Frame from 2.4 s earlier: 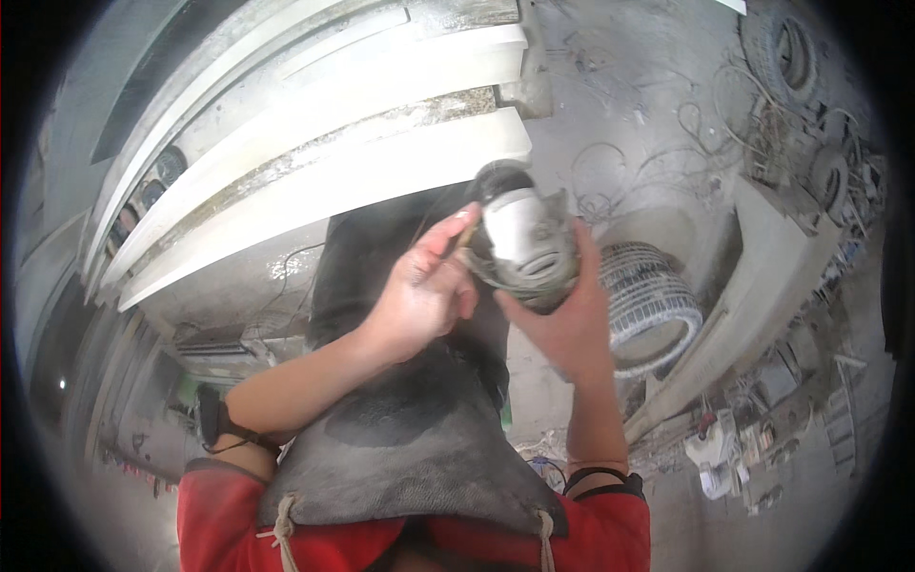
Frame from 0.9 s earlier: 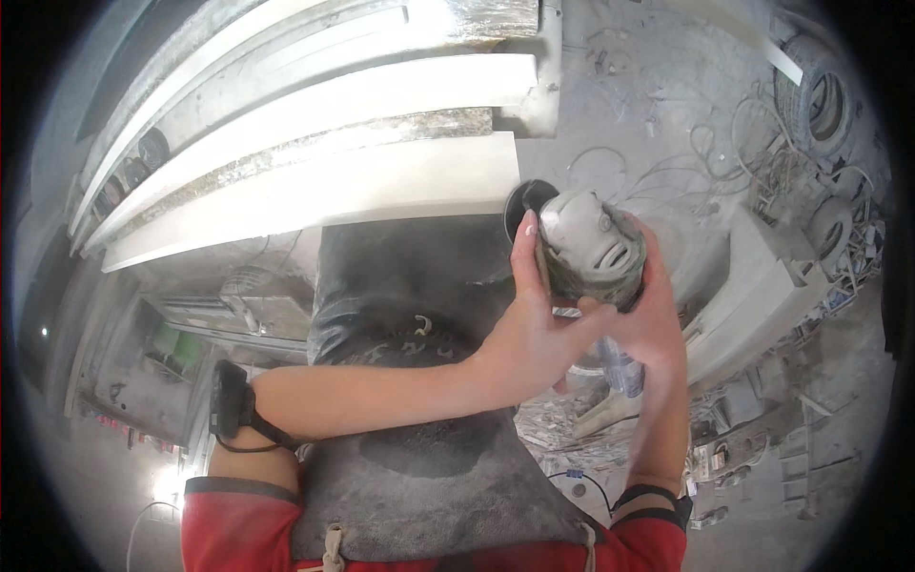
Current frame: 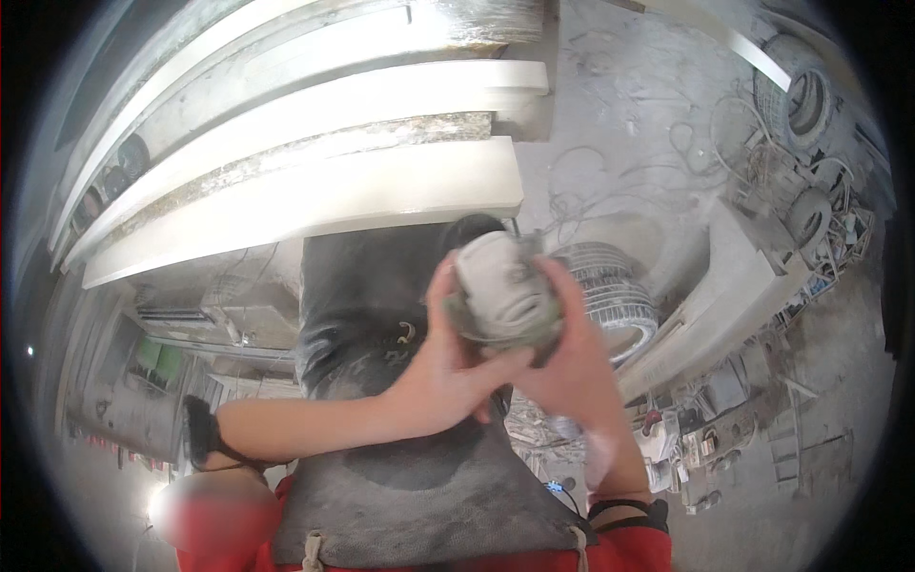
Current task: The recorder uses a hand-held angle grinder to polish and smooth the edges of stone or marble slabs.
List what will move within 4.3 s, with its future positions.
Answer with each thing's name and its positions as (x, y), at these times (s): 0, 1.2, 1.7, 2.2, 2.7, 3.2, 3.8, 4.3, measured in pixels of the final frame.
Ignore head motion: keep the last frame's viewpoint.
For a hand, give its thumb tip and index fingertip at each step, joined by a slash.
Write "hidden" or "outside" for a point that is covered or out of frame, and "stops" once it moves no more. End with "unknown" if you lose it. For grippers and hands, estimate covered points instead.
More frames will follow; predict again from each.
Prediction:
angle grinder with camouflage splash guard: (500, 290) (498, 282) (515, 265) (267, 266) (491, 251) (452, 265) (502, 266) (530, 224)
thin yellow water hose: hidden hidden hidden (298, 352) (378, 344) (371, 342) (385, 337) (405, 321)
left hand: (518, 357)/(444, 257) (512, 351)/(453, 242) (533, 332)/(477, 225) (286, 307)/(271, 248) (369, 265)/(381, 217) (373, 257)/(383, 207) (377, 252)/(386, 204) (387, 244)/(393, 203)
right hand: (497, 350)/(545, 251) (478, 339)/(546, 248) (496, 313)/(570, 242) (277, 311)/(289, 247) (466, 288)/(534, 238) (434, 293)/(484, 253) (480, 296)/(545, 241) (547, 234)/(533, 186)

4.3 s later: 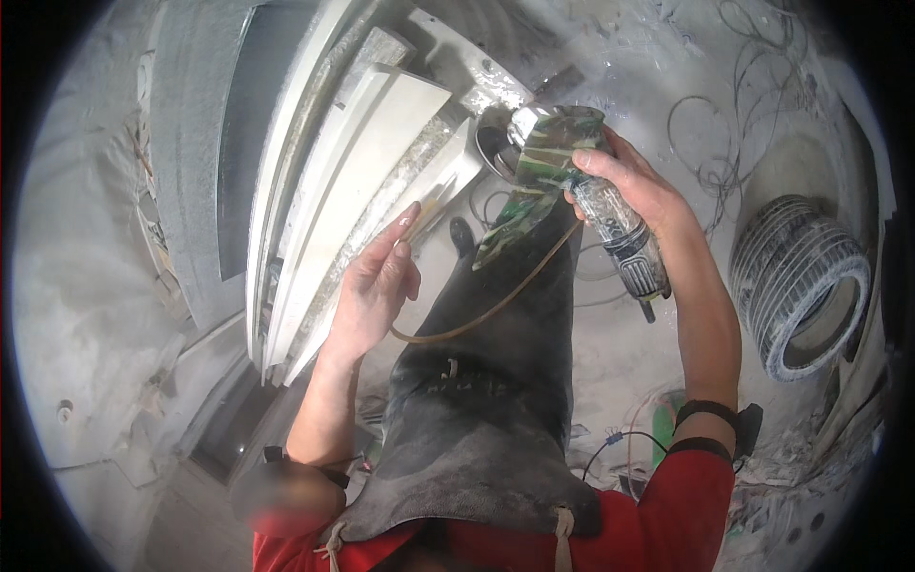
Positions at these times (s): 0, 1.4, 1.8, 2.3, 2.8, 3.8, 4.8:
angle grinder with camouflage splash guard: (572, 172) (482, 238) (571, 182) (488, 228) (518, 198) (462, 227) (359, 321)
thin yellow water hose: (472, 325) (448, 359) (462, 347) (451, 358) (456, 354) (480, 352) (411, 381)
left hand: (403, 245)/(413, 216) (403, 265)/(413, 228) (412, 262)/(425, 223) (402, 271)/(413, 234) (399, 262)/(410, 224) (498, 282)/(432, 209) (387, 347)/(368, 309)
right hand: (571, 163)/(565, 138) (480, 286)/(506, 203) (566, 182)/(578, 123) (494, 278)/(523, 184) (514, 255)/(552, 159) (457, 279)/(498, 200) (366, 354)/(352, 310)

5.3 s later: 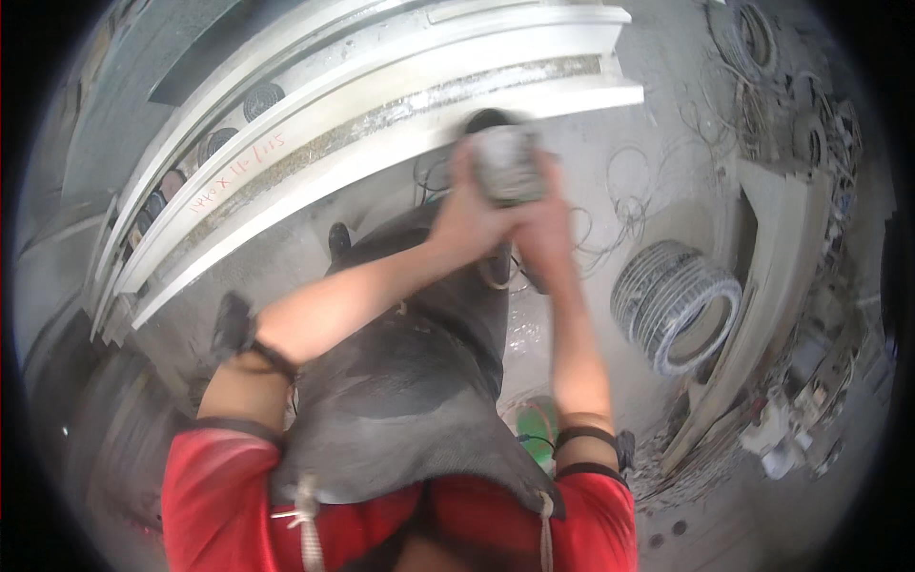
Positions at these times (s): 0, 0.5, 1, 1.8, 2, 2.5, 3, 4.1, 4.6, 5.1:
angle grinder with camouflage splash guard: (505, 164) (486, 133) (317, 193) (226, 241) (281, 218) (547, 144) (278, 249) (520, 161) (310, 230) (596, 154)
thin yellow water hose: (493, 283) (502, 262) (369, 310) (283, 330) (335, 324) (513, 241) (338, 322) (475, 279) (341, 303) (540, 240)
left hand: (534, 208)/(476, 135) (493, 136)/(462, 143) (320, 202)/(345, 201) (231, 255)/(267, 244) (281, 225)/(316, 221) (564, 167)/(498, 116) (306, 268)/(311, 249) (548, 203)/(494, 133) (340, 263)/(318, 226) (611, 197)/(574, 110)
right hand: (499, 204)/(529, 146) (472, 159)/(499, 97) (321, 229)/(331, 160) (226, 267)/(232, 209) (279, 249)/(290, 185) (527, 176)/(573, 121) (300, 287)/(300, 226) (504, 199)/(548, 155) (318, 269)/(324, 214) (575, 176)/(606, 155)

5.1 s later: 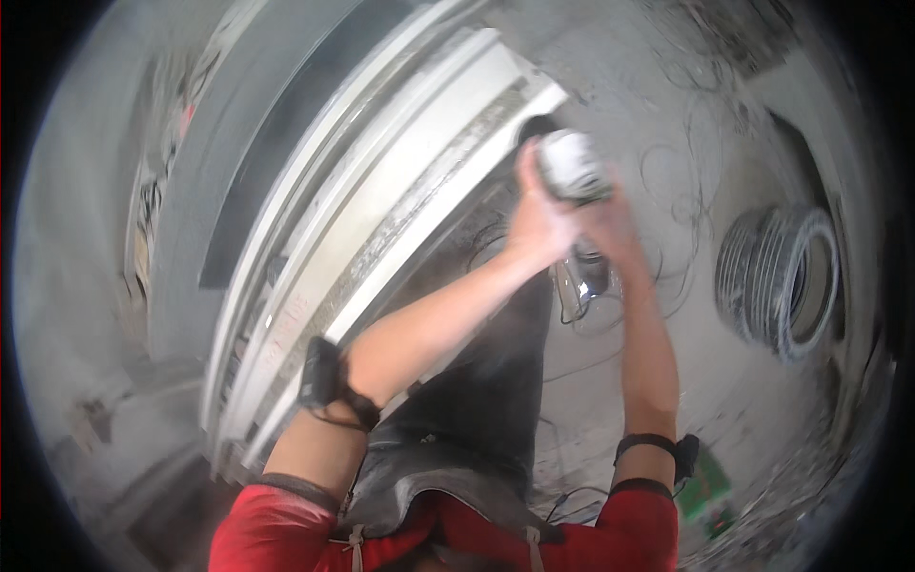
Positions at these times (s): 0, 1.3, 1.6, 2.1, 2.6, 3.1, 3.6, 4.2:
angle grinder with camouflage splash guard: (572, 172) (482, 225) (318, 383) (376, 334) (443, 272) (277, 442) (396, 330) (261, 463)
thin yellow water hose: (560, 293) (493, 361) (374, 456) (410, 435) (465, 377) (335, 483) (421, 420) (307, 496)
left hand: (607, 205)/(525, 144) (490, 263)/(444, 204) (339, 409)/(334, 374) (393, 363)/(370, 321) (452, 308)/(405, 251) (295, 450)/(301, 440) (399, 377)/(365, 301) (272, 473)/(278, 462)
right hand: (567, 207)/(588, 166) (493, 244)/(494, 221) (336, 417)/(317, 366) (385, 376)/(389, 315) (448, 296)/(460, 247) (290, 465)/(279, 428) (407, 347)/(414, 310) (273, 483)/(259, 453)

